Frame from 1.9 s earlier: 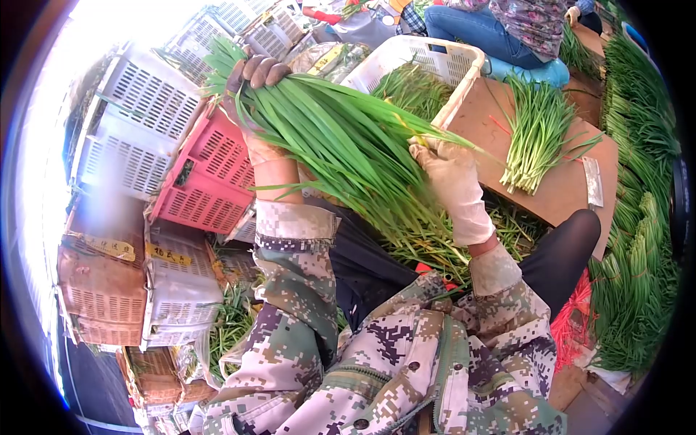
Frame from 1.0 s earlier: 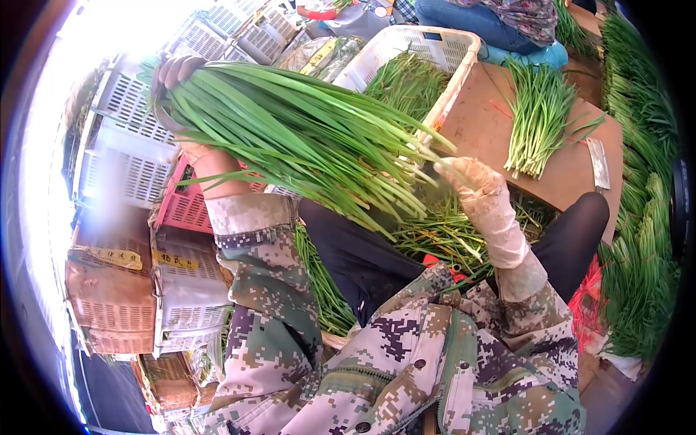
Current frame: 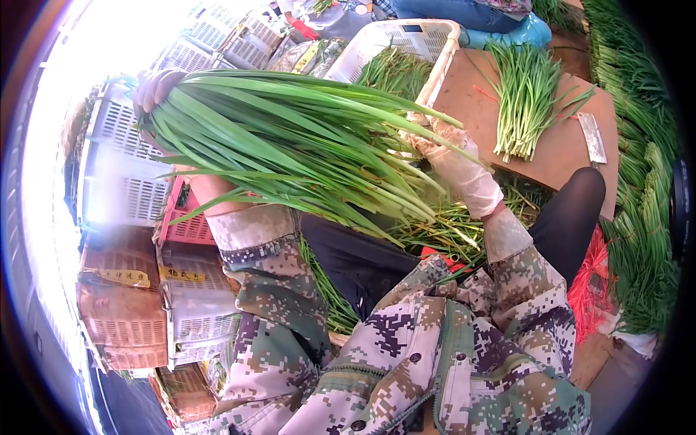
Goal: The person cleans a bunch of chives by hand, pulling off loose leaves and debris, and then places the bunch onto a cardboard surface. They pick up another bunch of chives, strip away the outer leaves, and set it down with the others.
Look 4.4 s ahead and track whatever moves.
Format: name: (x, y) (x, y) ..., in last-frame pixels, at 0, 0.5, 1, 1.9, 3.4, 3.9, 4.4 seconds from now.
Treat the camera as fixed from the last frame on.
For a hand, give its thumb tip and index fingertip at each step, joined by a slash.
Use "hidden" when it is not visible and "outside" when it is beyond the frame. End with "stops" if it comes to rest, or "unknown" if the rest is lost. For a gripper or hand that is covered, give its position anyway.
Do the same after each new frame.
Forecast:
bunch of green chives: hidden hidden hidden (320, 116) (365, 124) (373, 119) (354, 130)
right hand: (414, 137)/(416, 112) (422, 140)/(420, 128) (467, 186)/(466, 194) (362, 129)/(370, 42) (363, 126)/(364, 112) (532, 126)/(525, 122) (469, 133)/(460, 138)

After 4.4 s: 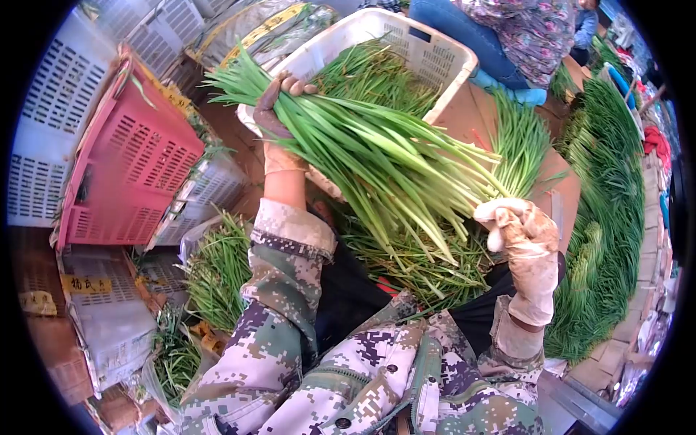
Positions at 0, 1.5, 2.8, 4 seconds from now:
bunch of green chives: (357, 144) (350, 146) (337, 139) (333, 143)
left hand: (274, 79)/(282, 73) (269, 83)/(279, 73) (280, 88)/(290, 74) (244, 94)/(254, 81)
right hand: (500, 206)/(491, 207) (445, 168)/(453, 159) (420, 140)/(417, 143) (446, 253)/(448, 249)

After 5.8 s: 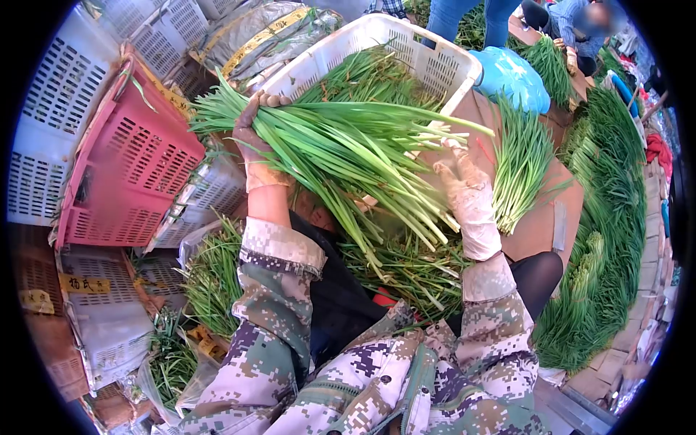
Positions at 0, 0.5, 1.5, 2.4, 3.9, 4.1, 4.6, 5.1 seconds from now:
bunch of green chives: (337, 144) (334, 144) (344, 153) (347, 157) (333, 157) (332, 157) (334, 163) (339, 160)
left hand: (253, 94)/(260, 92) (257, 93)/(263, 91) (273, 91)/(280, 86) (261, 94)/(268, 87) (247, 101)/(252, 86) (244, 102)/(253, 85) (254, 105)/(263, 87) (281, 94)/(289, 90)
right hand: (439, 166)/(447, 144) (437, 169)/(435, 157) (472, 159)/(459, 175) (433, 190)/(428, 189) (421, 208)/(419, 182) (409, 204)/(412, 175) (446, 178)/(443, 182) (435, 185)/(439, 167)

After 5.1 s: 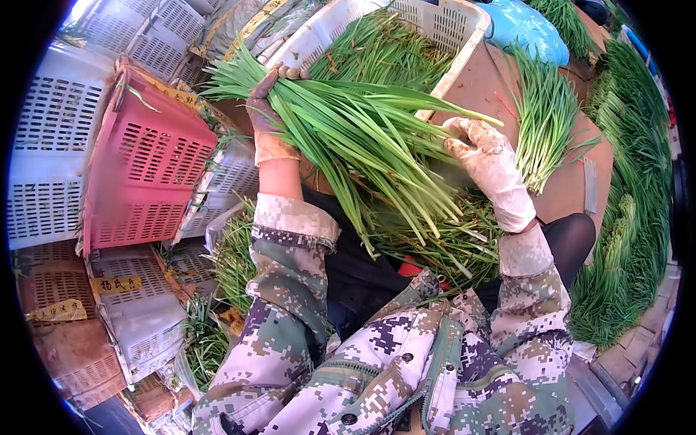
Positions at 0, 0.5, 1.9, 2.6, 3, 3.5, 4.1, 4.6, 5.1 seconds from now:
left hand: (270, 69)/(279, 64) (267, 71)/(273, 66) (266, 69)/(271, 63) (269, 70)/(275, 59) (259, 73)/(266, 62) (251, 77)/(256, 66) (249, 81)/(257, 61) (254, 79)/(259, 61) (250, 82)/(254, 63)
right hand: (450, 142)/(453, 122) (452, 145)/(447, 128) (439, 135)/(425, 117) (456, 113)/(442, 122) (442, 155)/(441, 147) (421, 153)/(422, 136) (434, 148)/(429, 141) (436, 172)/(428, 169) (425, 173)/(423, 175)

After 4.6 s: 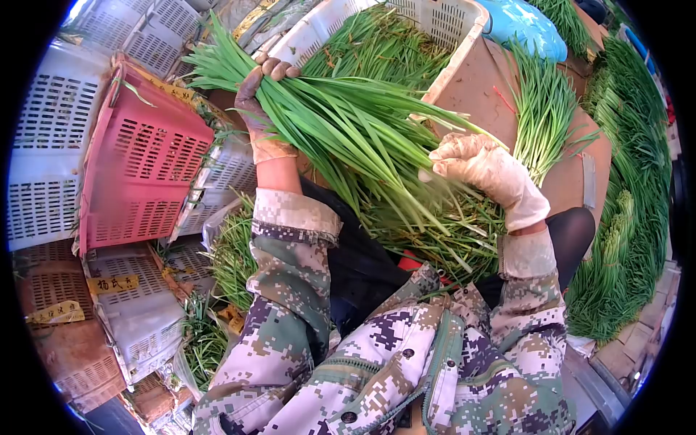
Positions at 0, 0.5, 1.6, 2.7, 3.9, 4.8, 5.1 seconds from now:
bunch of green chives: (337, 122) (336, 117) (329, 115) (328, 114) (332, 117) (338, 96) (348, 88)
left hand: (253, 72)/(259, 53) (249, 74)/(253, 55) (239, 78)/(245, 59) (238, 79)/(243, 60) (233, 79)/(236, 62) (186, 20)/(193, 21) (211, 4)/(216, 5)
right hand: (438, 165)/(430, 162) (426, 167)/(424, 168) (415, 150)/(412, 135) (398, 152)/(392, 133) (404, 151)/(405, 134) (479, 156)/(469, 155) (495, 179)/(494, 176)

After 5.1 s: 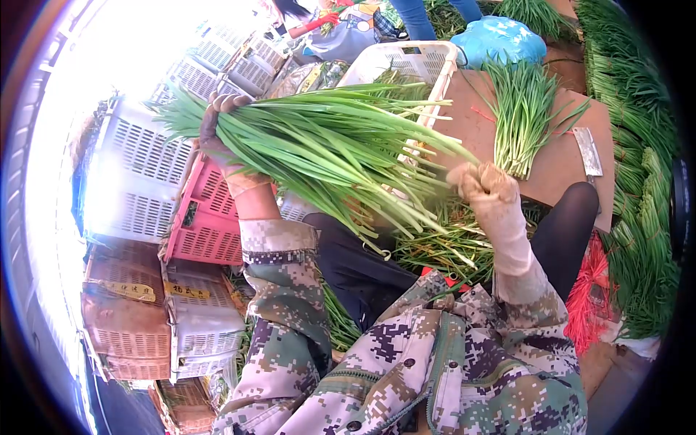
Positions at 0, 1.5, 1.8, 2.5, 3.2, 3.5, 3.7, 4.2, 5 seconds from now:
bunch of green chives: (313, 144) (306, 156) (299, 158) (297, 150) (298, 154) (306, 145) (315, 147) (317, 150) (308, 150)
left hand: (213, 108)/(216, 108) (221, 110)/(225, 108) (210, 120)/(215, 120) (215, 110)/(220, 107) (225, 110)/(233, 108) (257, 96)/(262, 93) (251, 98)/(261, 100) (230, 105)/(235, 105) (205, 115)/(212, 111)
right hand: (458, 180)/(456, 178) (448, 187)/(444, 190) (437, 183)/(433, 192) (389, 145)/(390, 118) (401, 156)/(396, 154) (394, 136)/(396, 143) (437, 102)/(421, 115) (456, 146)/(452, 138) (431, 176)/(425, 145)

